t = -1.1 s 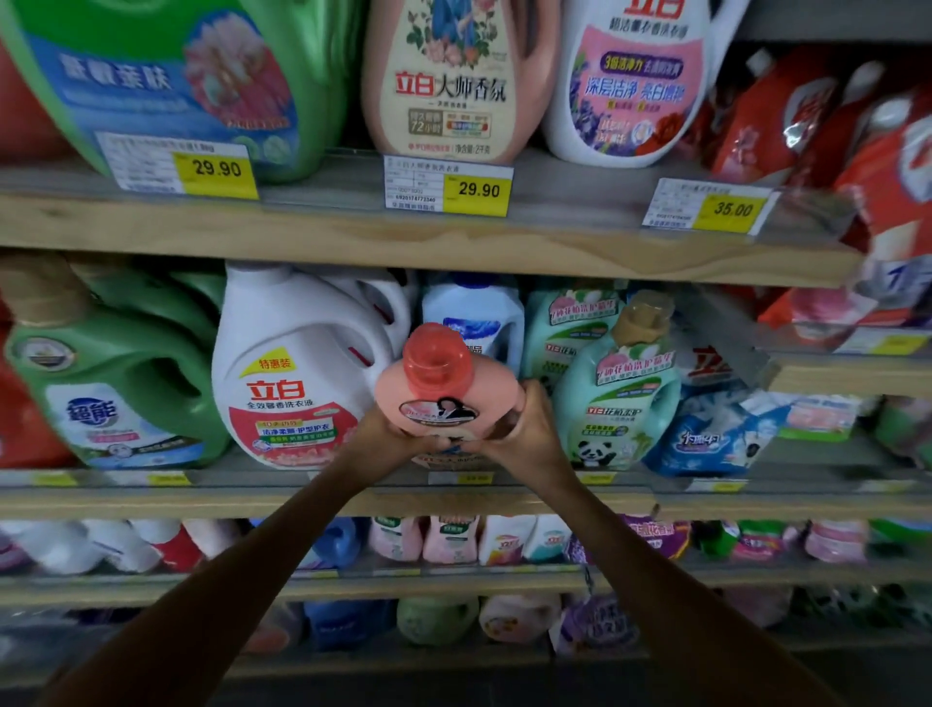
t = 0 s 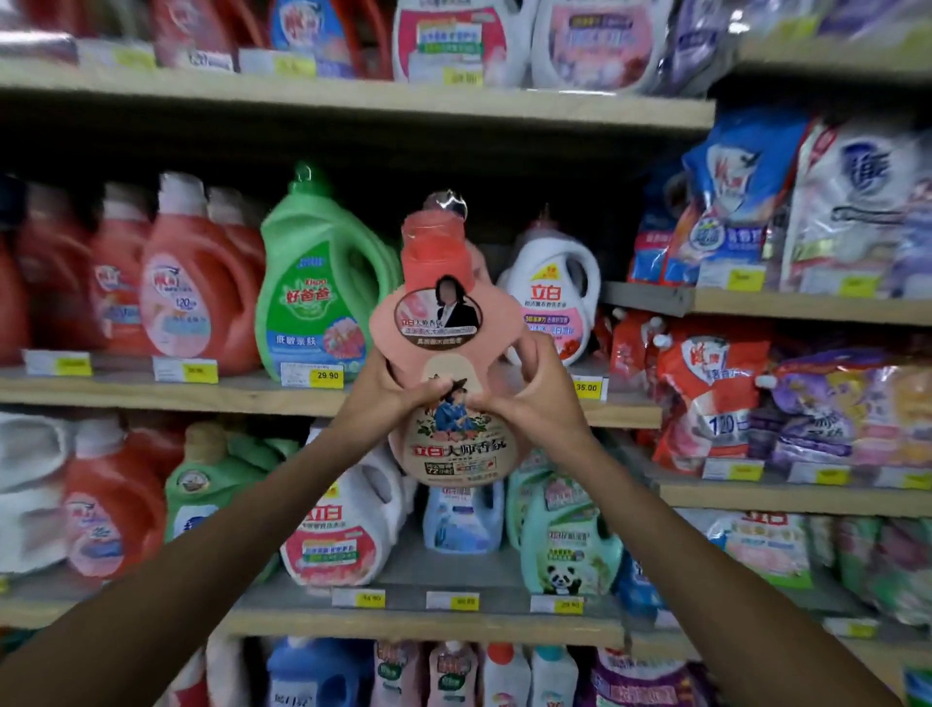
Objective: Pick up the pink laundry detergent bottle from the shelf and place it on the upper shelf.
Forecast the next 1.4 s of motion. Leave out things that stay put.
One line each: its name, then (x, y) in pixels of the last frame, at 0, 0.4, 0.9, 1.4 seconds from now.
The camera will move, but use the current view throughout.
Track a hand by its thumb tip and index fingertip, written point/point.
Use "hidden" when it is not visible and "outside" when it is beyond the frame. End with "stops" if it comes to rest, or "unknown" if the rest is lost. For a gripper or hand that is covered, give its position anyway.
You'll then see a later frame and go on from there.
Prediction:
pink laundry detergent bottle: (449, 364) (434, 264) (429, 282) (442, 303)
left hand: (443, 386)/(423, 344) (426, 284)/(405, 238) (426, 294)/(410, 255) (439, 281)/(420, 265)
right hand: (463, 399)/(505, 346) (443, 295)/(485, 255) (435, 304)/(470, 276) (451, 298)/(477, 284)

